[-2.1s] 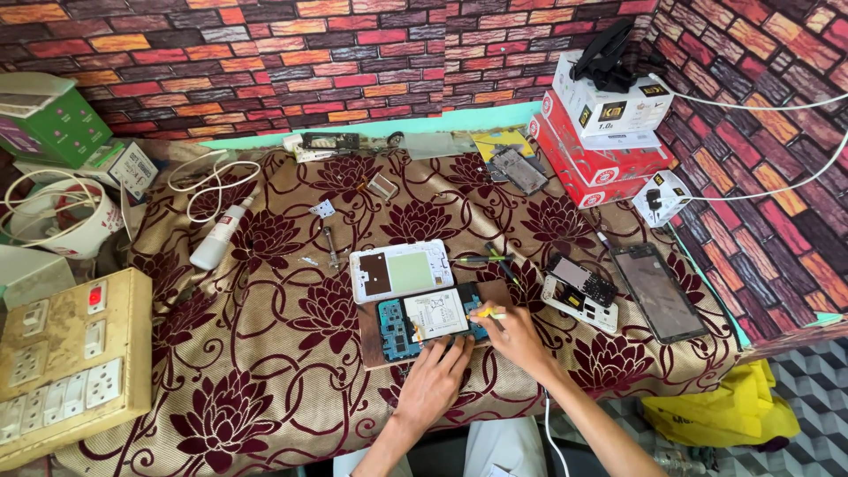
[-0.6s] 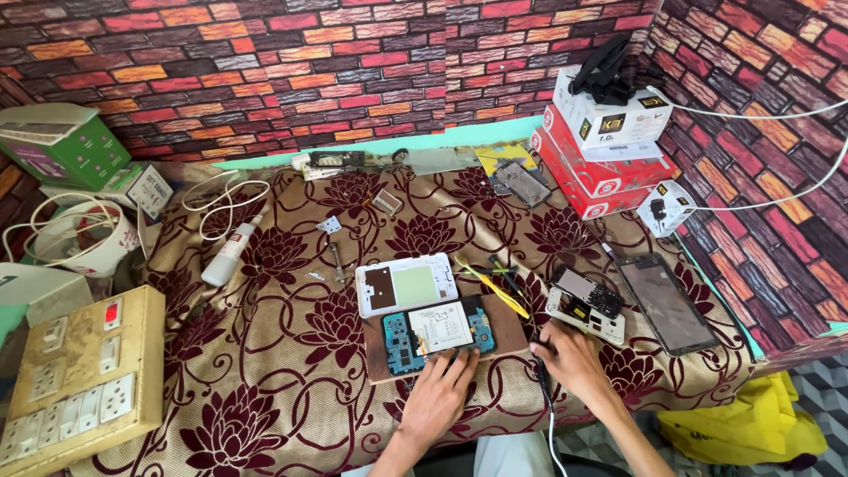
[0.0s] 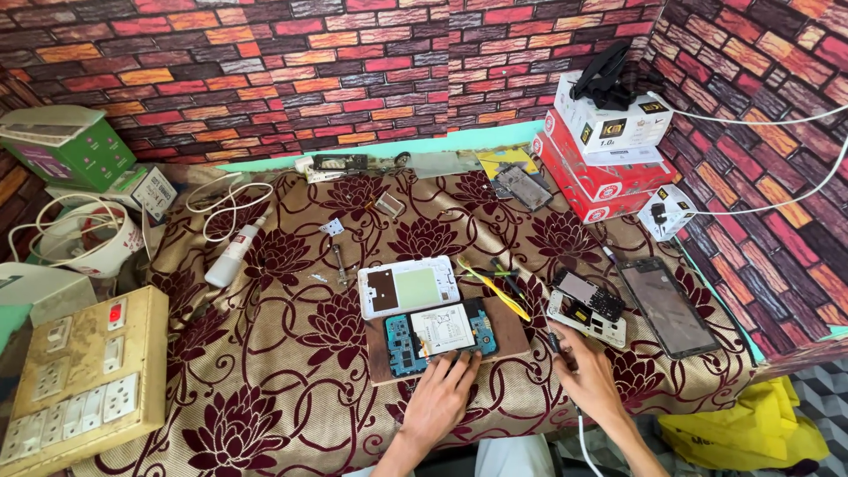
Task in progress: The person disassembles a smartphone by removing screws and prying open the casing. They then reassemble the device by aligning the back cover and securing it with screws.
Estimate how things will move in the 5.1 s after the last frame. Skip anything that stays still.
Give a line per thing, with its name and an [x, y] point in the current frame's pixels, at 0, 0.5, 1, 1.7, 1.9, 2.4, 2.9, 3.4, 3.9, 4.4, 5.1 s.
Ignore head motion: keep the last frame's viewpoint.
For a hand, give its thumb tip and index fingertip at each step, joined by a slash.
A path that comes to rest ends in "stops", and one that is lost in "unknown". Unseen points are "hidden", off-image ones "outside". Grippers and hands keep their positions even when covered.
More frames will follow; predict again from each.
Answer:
black soldering iron with white cord: [559, 354] [526, 384] [552, 365] [545, 369] [537, 367] stops
right hand: [561, 363]/[555, 321] [526, 395]/[513, 368] [548, 349]/[521, 352] [520, 353]/[516, 344] [510, 354]/[514, 354] [512, 357]/[511, 348] [520, 354]/[517, 357] stops

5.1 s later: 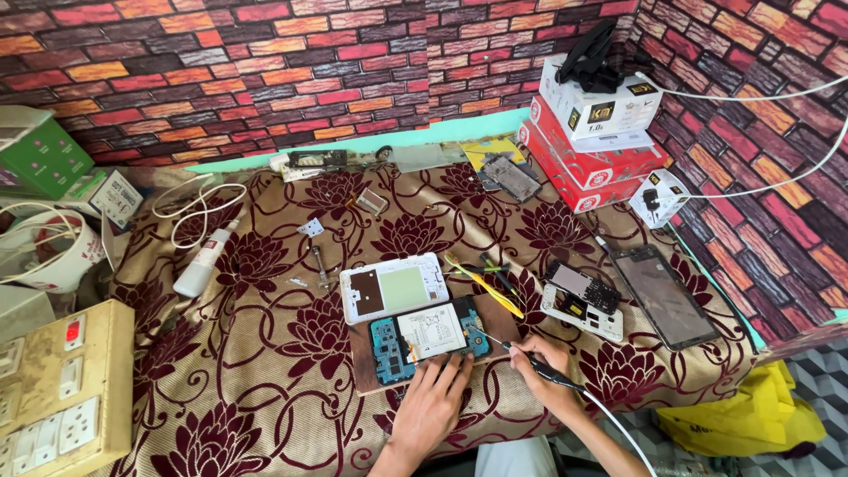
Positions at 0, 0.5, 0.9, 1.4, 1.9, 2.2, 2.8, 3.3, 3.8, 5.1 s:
left hand: [455, 390]/[465, 354] [455, 389]/[465, 353] [455, 390]/[465, 354] [455, 392]/[466, 356] [455, 394]/[465, 356] [454, 393]/[466, 357] [455, 394]/[466, 356] [453, 395]/[466, 356] [454, 396]/[466, 356] [427, 380]/[401, 320]

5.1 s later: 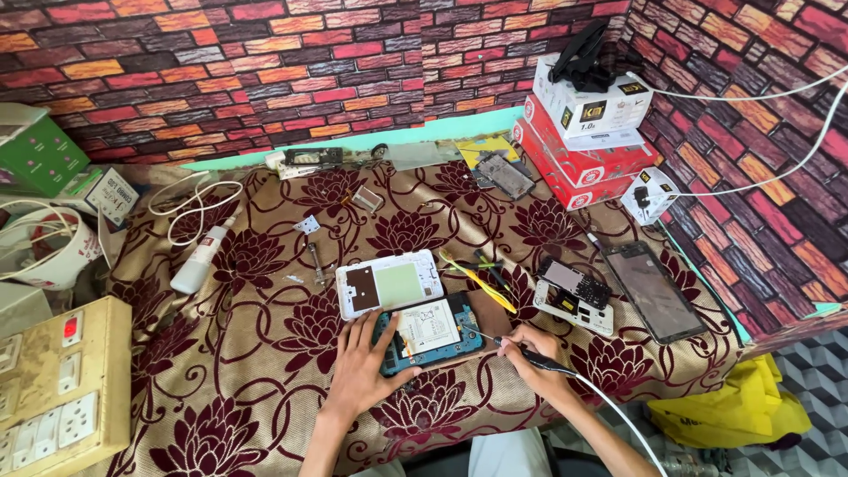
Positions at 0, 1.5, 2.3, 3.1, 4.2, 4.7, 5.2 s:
black soldering iron with white cord: [530, 355] [529, 343] [531, 340] [532, 340] [535, 332] stops
left hand: [421, 373]/[395, 314] [423, 371]/[395, 311] [423, 371]/[396, 312] [409, 380]/[377, 303] [409, 378]/[373, 309] [409, 376]/[383, 313] [408, 377]/[384, 315]
right hand: [504, 342]/[505, 348] [511, 333]/[508, 338] [514, 329]/[511, 335] [513, 328]/[509, 335] [516, 324]/[508, 326] stops

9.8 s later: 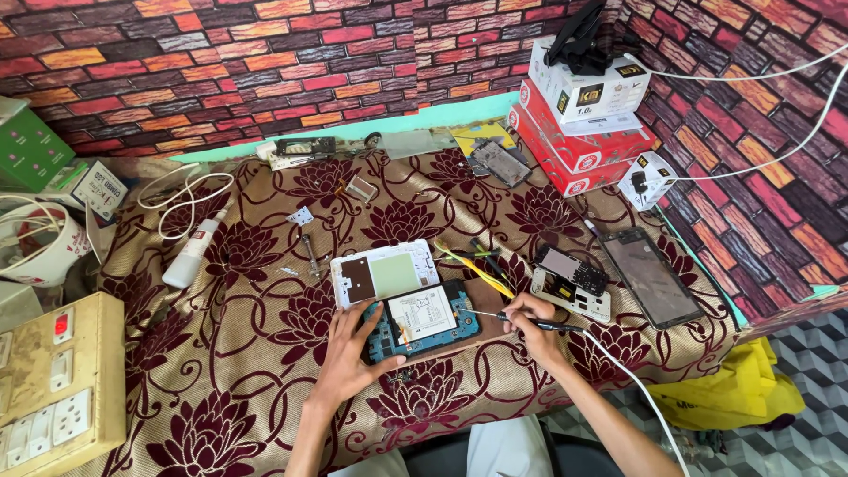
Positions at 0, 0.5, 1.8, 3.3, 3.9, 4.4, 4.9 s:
black soldering iron with white cord: [530, 322] [534, 320] [534, 342] [511, 345] stops
right hand: [511, 313]/[507, 318] [515, 311]/[511, 316] [516, 329]/[512, 333] [485, 341]/[487, 343] [487, 342]/[490, 347] [482, 346]/[486, 348] [483, 335]/[490, 349]

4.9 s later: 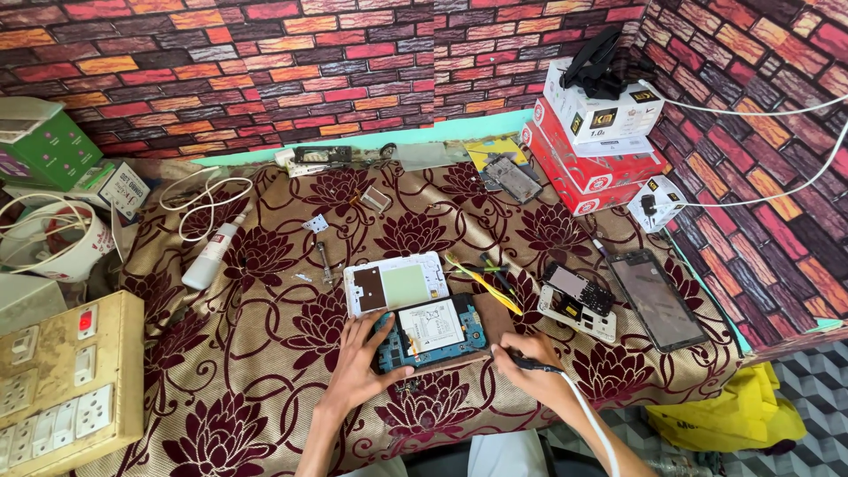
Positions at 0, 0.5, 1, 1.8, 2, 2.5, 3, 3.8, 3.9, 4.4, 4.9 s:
black soldering iron with white cord: [522, 360] [515, 368] [517, 371] [521, 365] [519, 365] [523, 362] [524, 363] [522, 368] [520, 372] [503, 394] [496, 400]
right hand: [494, 351]/[500, 365] [489, 363]/[493, 366] [491, 360]/[494, 365] [494, 357]/[496, 363] [493, 357]/[494, 362] [495, 357]/[496, 362] [497, 357]/[498, 363] [495, 360]/[496, 364] [492, 360]/[494, 364] [488, 375]/[486, 373] [469, 384]/[469, 387]

